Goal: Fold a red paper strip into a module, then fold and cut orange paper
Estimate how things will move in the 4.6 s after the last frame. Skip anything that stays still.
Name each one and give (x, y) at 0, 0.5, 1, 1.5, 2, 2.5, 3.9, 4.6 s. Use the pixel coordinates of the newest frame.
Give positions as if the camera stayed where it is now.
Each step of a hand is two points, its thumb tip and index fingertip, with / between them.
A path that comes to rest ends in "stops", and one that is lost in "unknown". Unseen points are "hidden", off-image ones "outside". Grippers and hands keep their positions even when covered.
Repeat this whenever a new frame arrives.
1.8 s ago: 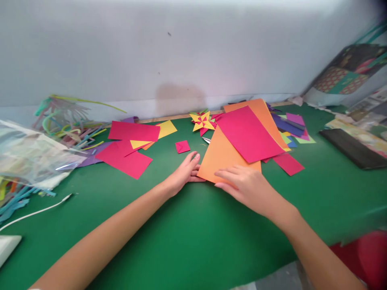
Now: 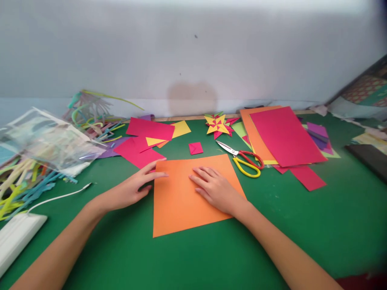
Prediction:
orange paper sheet: (193, 193) (199, 198) (211, 208) (210, 207) (212, 208) (212, 209) (213, 209) (217, 211)
left hand: (150, 184)/(167, 176) (163, 204)/(168, 205) (193, 186)/(188, 186) (198, 187)/(193, 178) (200, 186)/(193, 177) (196, 186)/(194, 178) (194, 187)/(204, 178) (202, 182)/(201, 187)
right hand: (197, 188)/(189, 178) (197, 195)/(190, 184) (206, 176)/(203, 165) (205, 182)/(198, 174) (204, 184)/(204, 175) (215, 177)/(214, 169) (219, 176)/(222, 176) (214, 181)/(213, 182)

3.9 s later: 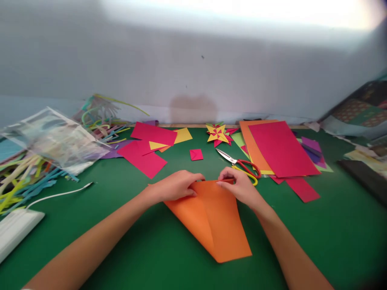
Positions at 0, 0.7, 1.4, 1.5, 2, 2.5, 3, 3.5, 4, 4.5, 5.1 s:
orange paper sheet: (212, 214) (215, 216) (216, 219) (218, 215) (214, 208) (210, 211) (214, 211) (216, 209) (217, 205) (220, 208) (222, 206)
left hand: (194, 191)/(204, 183) (203, 186)/(201, 192) (202, 184)/(198, 186) (199, 177)/(200, 169) (182, 164)/(170, 153) (190, 172)/(180, 162) (182, 164)/(175, 157) (181, 171)/(179, 165) (180, 167)/(177, 162) (183, 170)/(181, 168) (181, 170)/(178, 168)
right hand: (219, 182)/(221, 182) (214, 186)/(213, 187) (215, 186)/(210, 190) (217, 184)/(216, 189) (218, 181)/(219, 187) (215, 181)/(216, 187) (213, 182)/(218, 190) (217, 181)/(220, 188) (219, 178)/(220, 182) (216, 181)/(214, 175) (221, 178)/(220, 179)

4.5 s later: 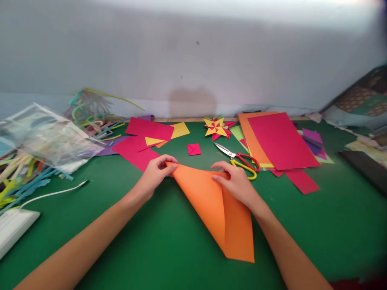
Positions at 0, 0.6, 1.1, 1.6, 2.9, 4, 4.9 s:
orange paper sheet: (218, 203) (219, 201) (221, 201) (221, 199) (223, 197) stops
left hand: (179, 165)/(177, 164) (177, 165)/(174, 164) (178, 166)/(176, 166) (176, 164)/(175, 161) (172, 163)/(169, 160) (172, 163)/(168, 161) (173, 163)/(173, 162)
right hand: (214, 175)/(212, 169) (219, 173)/(218, 174) (220, 172)/(216, 170) (221, 171)/(217, 168) (223, 171)/(219, 168) (224, 172)/(219, 169) (224, 169)/(222, 171)

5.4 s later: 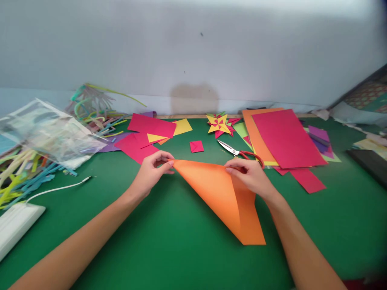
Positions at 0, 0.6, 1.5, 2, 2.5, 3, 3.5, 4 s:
left hand: (176, 162)/(174, 160) (174, 161)/(172, 158) (176, 162)/(177, 160) (179, 164)/(173, 160) (179, 166)/(179, 164) stops
right hand: (228, 168)/(225, 170) (227, 168)/(225, 169) (226, 168)/(222, 167) (226, 169)/(222, 168) (226, 169)/(221, 166) (226, 169)/(221, 166) (226, 169)/(221, 166) (227, 168)/(221, 163)

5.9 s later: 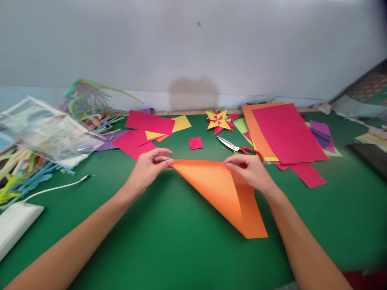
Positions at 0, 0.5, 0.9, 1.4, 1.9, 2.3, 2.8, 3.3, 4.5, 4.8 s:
orange paper sheet: (227, 189) (227, 189) (227, 188) (227, 187) (227, 187) (224, 197) (214, 205) stops
left hand: (174, 160)/(171, 154) (174, 158)/(173, 151) (174, 160)/(170, 153) (173, 156)/(170, 149) (171, 156)/(172, 153) (187, 166)/(195, 163) (192, 172)/(196, 173) (191, 174)/(196, 175) stops
right hand: (227, 164)/(224, 165) (227, 163)/(225, 165) (227, 163)/(225, 164) (228, 162)/(225, 163) (228, 163)/(225, 164) (221, 168)/(218, 170) (214, 174)/(208, 172) (214, 175)/(208, 174) (213, 175)/(211, 177) (212, 174)/(212, 177)

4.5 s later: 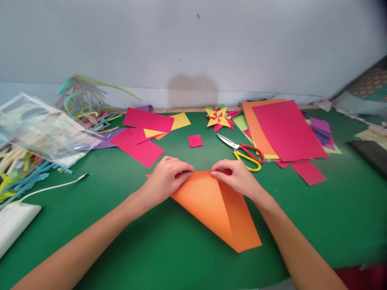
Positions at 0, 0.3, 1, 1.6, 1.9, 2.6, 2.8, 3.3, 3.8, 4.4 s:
orange paper sheet: (215, 204) (215, 204) (215, 205) (212, 189) (210, 184) (208, 179) stops
left hand: (190, 172)/(194, 175) (190, 172)/(194, 175) (193, 171)/(193, 176) (196, 159)/(198, 162) (195, 156)/(194, 160) (194, 155)/(193, 158) stops
right hand: (213, 173)/(211, 175) (212, 172)/(211, 175) (210, 171)/(208, 176) (206, 174)/(199, 160) (201, 191)/(194, 170) (217, 253)/(203, 205) (224, 270)/(208, 216) (230, 212)/(212, 185) (203, 186)/(196, 164) (204, 171)/(196, 159)

